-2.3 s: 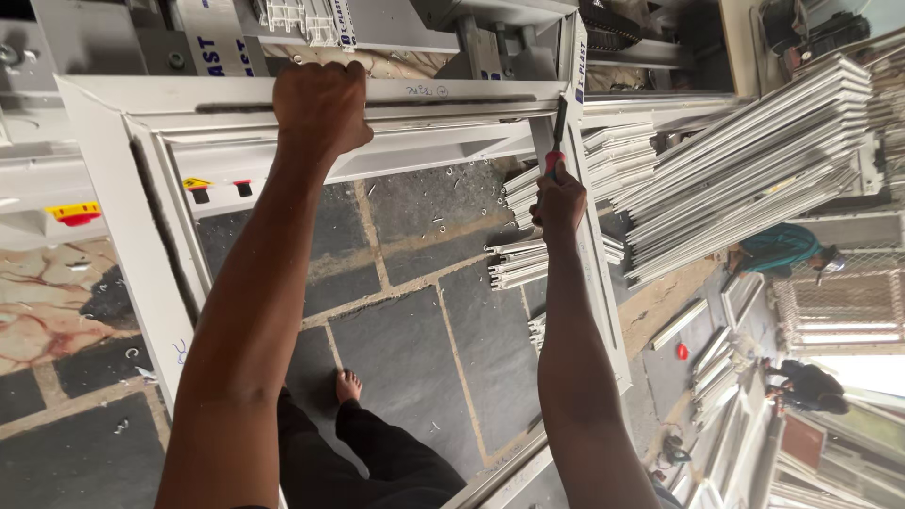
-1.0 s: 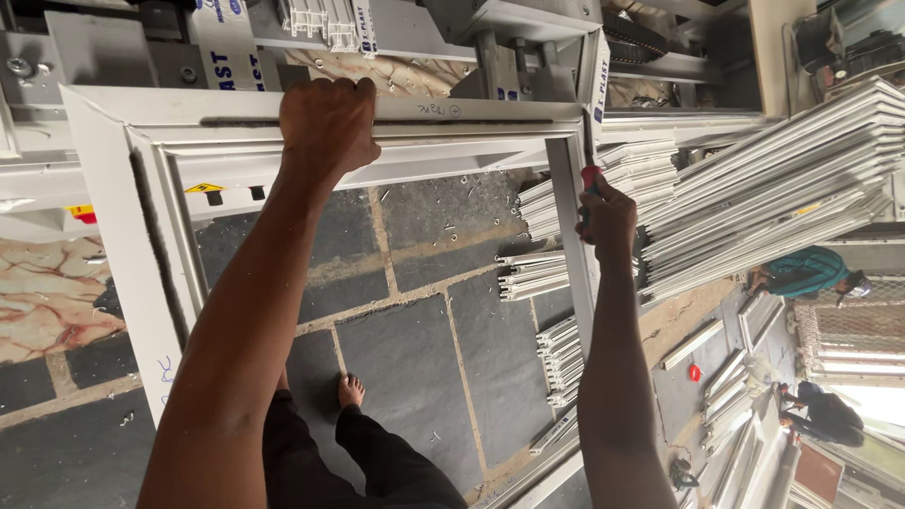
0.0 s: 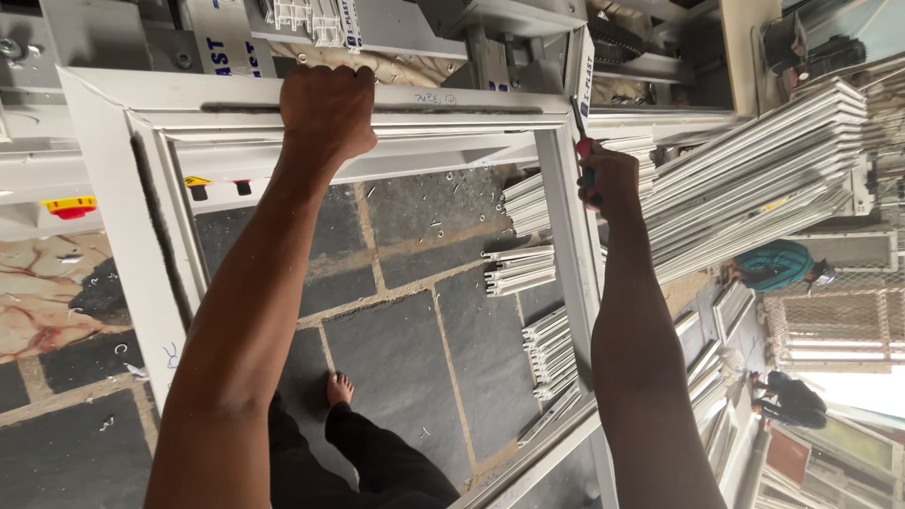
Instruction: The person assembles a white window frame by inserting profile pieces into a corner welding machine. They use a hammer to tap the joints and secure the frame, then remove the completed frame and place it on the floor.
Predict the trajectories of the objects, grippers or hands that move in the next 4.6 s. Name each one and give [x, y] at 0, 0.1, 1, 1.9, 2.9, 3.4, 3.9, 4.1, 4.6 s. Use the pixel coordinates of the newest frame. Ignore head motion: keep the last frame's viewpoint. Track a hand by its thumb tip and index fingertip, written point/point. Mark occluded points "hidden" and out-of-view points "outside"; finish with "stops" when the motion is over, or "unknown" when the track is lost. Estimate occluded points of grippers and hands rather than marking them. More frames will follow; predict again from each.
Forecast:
white window frame: [361, 304] [363, 301] [391, 272] [406, 260] [372, 264] [381, 265] [387, 266] [393, 268] [379, 268]
chisel with red and blue handle: [584, 146] [582, 137] [553, 282] [537, 286] [569, 189] [559, 189] [558, 188] [555, 189] [596, 192]
left hand: [354, 121]/[356, 94] [357, 118]/[358, 86] [516, 123]/[524, 109] [558, 142]/[555, 110] [538, 116]/[539, 108] [552, 130]/[541, 97] [554, 133]/[538, 100] [555, 135]/[541, 98] [549, 131]/[540, 113]
right hand: [581, 149]/[576, 146] [585, 130]/[581, 123] [548, 315]/[566, 288] [531, 321]/[548, 295] [565, 217]/[572, 193] [553, 218]/[563, 195] [551, 218]/[561, 194] [547, 221]/[559, 196] [584, 219]/[597, 197]

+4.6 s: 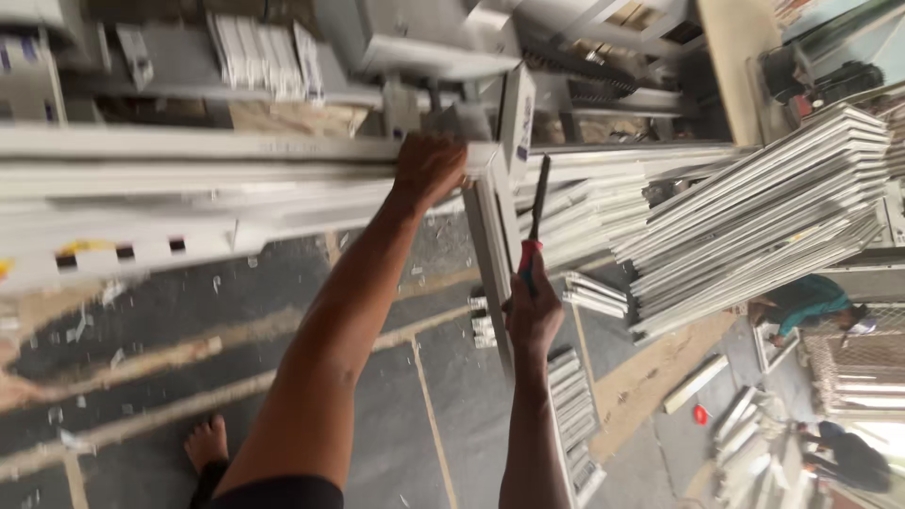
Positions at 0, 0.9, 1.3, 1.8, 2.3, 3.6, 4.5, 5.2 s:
white window frame: [247, 346] [312, 332] [315, 370] [320, 448] [295, 407] outside [295, 438] [229, 340]
chisel with red and blue handle: [532, 245] [504, 297] [495, 288] [516, 275] [533, 339] hidden [364, 275] outside
left hand: [469, 177]/[455, 157] [475, 167]/[481, 130] unknown
right hand: [517, 277]/[535, 250] [492, 331]/[487, 323] [482, 325]/[498, 296] [487, 306]/[492, 296] [514, 356]/[521, 318] outside/[468, 485] [394, 306]/[389, 254] outside

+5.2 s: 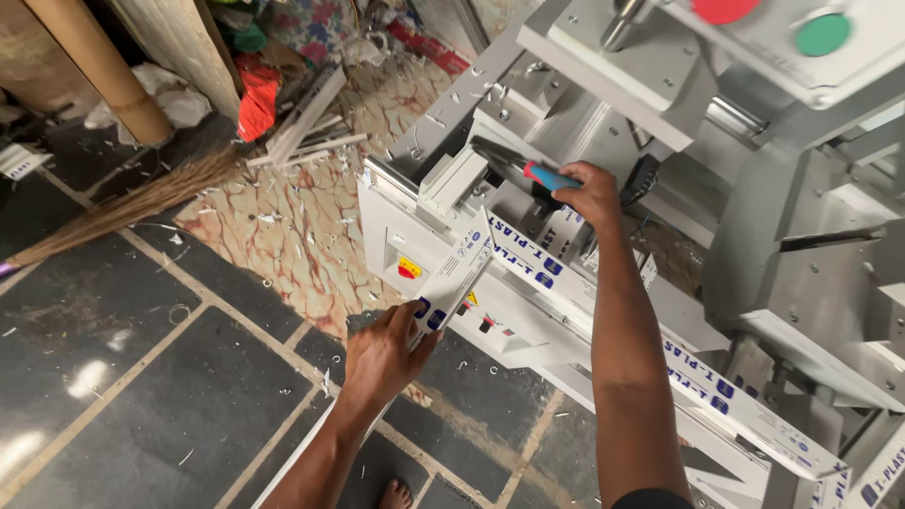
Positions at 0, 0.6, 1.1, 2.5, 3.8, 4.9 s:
white window frame: [544, 417] [545, 413] [548, 420] [546, 418] [543, 458] outside
chisel with red and blue handle: [529, 168] [514, 170] [518, 172] [513, 215] stops
knife with black handle: hidden hidden hidden [636, 184] [617, 290] [553, 346]
left hand: [435, 332]/[416, 309] [436, 341]/[417, 317] [435, 342]/[414, 318] [439, 343]/[418, 316] [430, 335]/[415, 311] [492, 323]/[461, 266]
right hand: [544, 189]/[551, 160] [548, 199]/[545, 179] [549, 213]/[584, 210] [579, 208]/[583, 209] [597, 374]/[606, 362] [561, 391]/[549, 346]

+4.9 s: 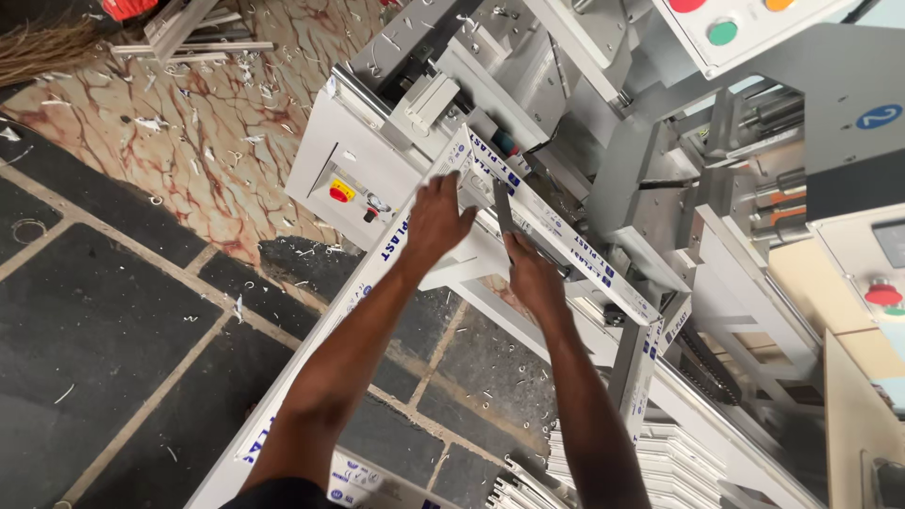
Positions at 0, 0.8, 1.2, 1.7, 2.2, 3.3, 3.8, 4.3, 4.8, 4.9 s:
white window frame: [452, 361] [458, 352] [468, 351] [468, 356] [467, 356] [460, 382] [474, 369] [467, 359] [476, 347] [474, 343]
knife with black handle: [509, 233] [505, 230] [510, 230] [511, 217] [507, 226] [520, 205] [491, 132] [530, 192] [476, 391] [471, 391]
left hand: [478, 208]/[458, 163] [461, 202]/[445, 163] [463, 201]/[447, 163] [461, 201]/[445, 164] [461, 200]/[447, 163] [456, 192]/[448, 159] [459, 186]/[451, 154] [469, 193]/[461, 146] [467, 183]/[469, 149] [470, 180]/[470, 150]
right hand: [513, 265]/[506, 234] [501, 254]/[502, 216] [521, 253]/[504, 214] [511, 242]/[501, 202] [512, 252]/[498, 217] [521, 223]/[499, 194] [487, 135]/[469, 113] [524, 209]/[517, 172] [473, 407]/[475, 368] [469, 408]/[471, 369]

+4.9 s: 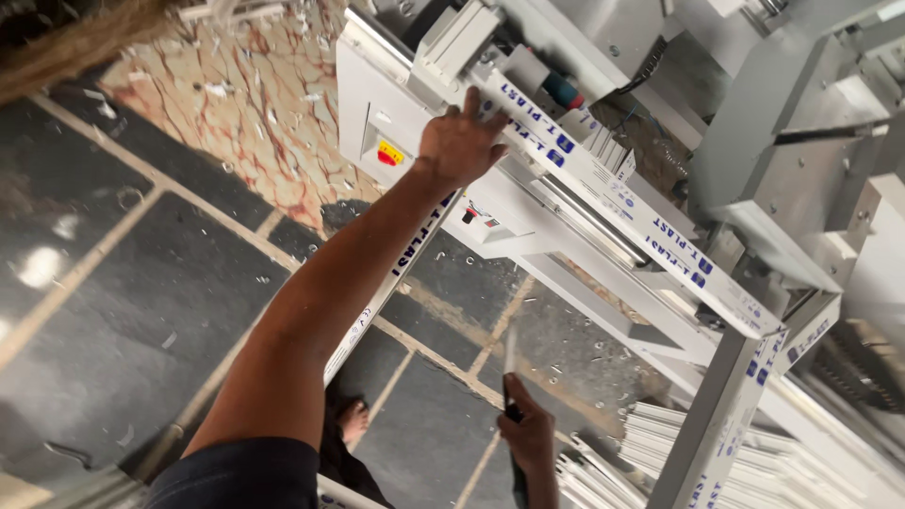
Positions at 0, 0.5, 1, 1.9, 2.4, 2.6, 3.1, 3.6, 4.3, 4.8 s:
white window frame: [516, 346] [494, 358] [477, 344] [475, 333] [473, 332] [475, 335] [483, 329] [489, 332] [474, 318] [486, 306]
knife with black handle: [511, 399] [506, 388] [657, 425] [711, 398] [715, 400] [719, 395] [735, 396] [763, 376] [729, 444] [736, 454]
left hand: [509, 148]/[512, 106] [480, 146]/[499, 109] [556, 137]/[559, 106] [614, 251]/[619, 223] [614, 252]/[619, 226] [613, 250]/[621, 227] [613, 251]/[627, 222] [615, 247]/[628, 225] [611, 259]/[612, 220] [741, 330]/[754, 303]
right hand: [506, 418]/[513, 373] [501, 408]/[509, 365] [638, 428]/[666, 401] [695, 387]/[708, 364] [696, 393]/[710, 370] [702, 389]/[713, 368] [716, 383]/[726, 366] [751, 357]/[752, 346] [708, 438]/[742, 419] [729, 447]/[758, 435]

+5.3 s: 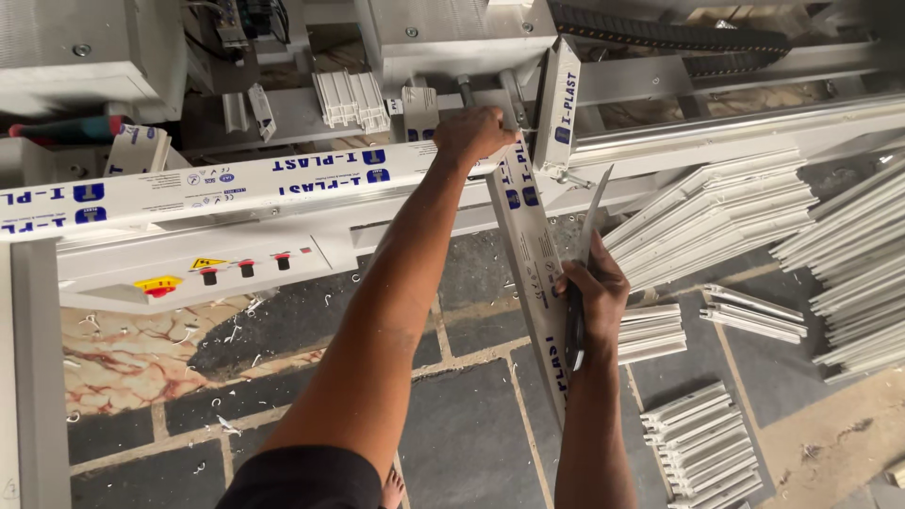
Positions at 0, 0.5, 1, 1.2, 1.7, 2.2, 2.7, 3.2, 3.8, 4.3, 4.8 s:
white window frame: [290, 353] [284, 354] [287, 358] [305, 342] stops
chisel with red and blue handle: [25, 130] [25, 130] [25, 130] [25, 130] [25, 130] [25, 130] [25, 130] [25, 130] [25, 130] [27, 124] [28, 92]
knife with black handle: [581, 269] [582, 266] [579, 267] [578, 264] [580, 271] [137, 295] outside outside outside stops
small white plastic scrap: hidden hidden hidden hidden [209, 264] [149, 245] [85, 224] [75, 230] [76, 231] [76, 232] [90, 228]
left hand: [528, 140]/[501, 121] [521, 126]/[488, 123] [514, 120]/[494, 121] [501, 113]/[502, 112] [235, 255]/[211, 253] [149, 257]/[178, 241] [80, 237]/[94, 215] [63, 230]/[96, 218] [61, 230]/[99, 220] [62, 232]/[101, 223] [82, 233]/[116, 222]
right hand: [567, 265]/[585, 230] [563, 265]/[582, 228] [561, 264]/[584, 230] [564, 260]/[585, 228] [577, 249]/[596, 216] [257, 300]/[202, 253] [108, 89]/[81, 46] [78, 85]/[48, 50] [83, 88]/[90, 73] [95, 124]/[70, 91] [143, 58]/[125, 20]

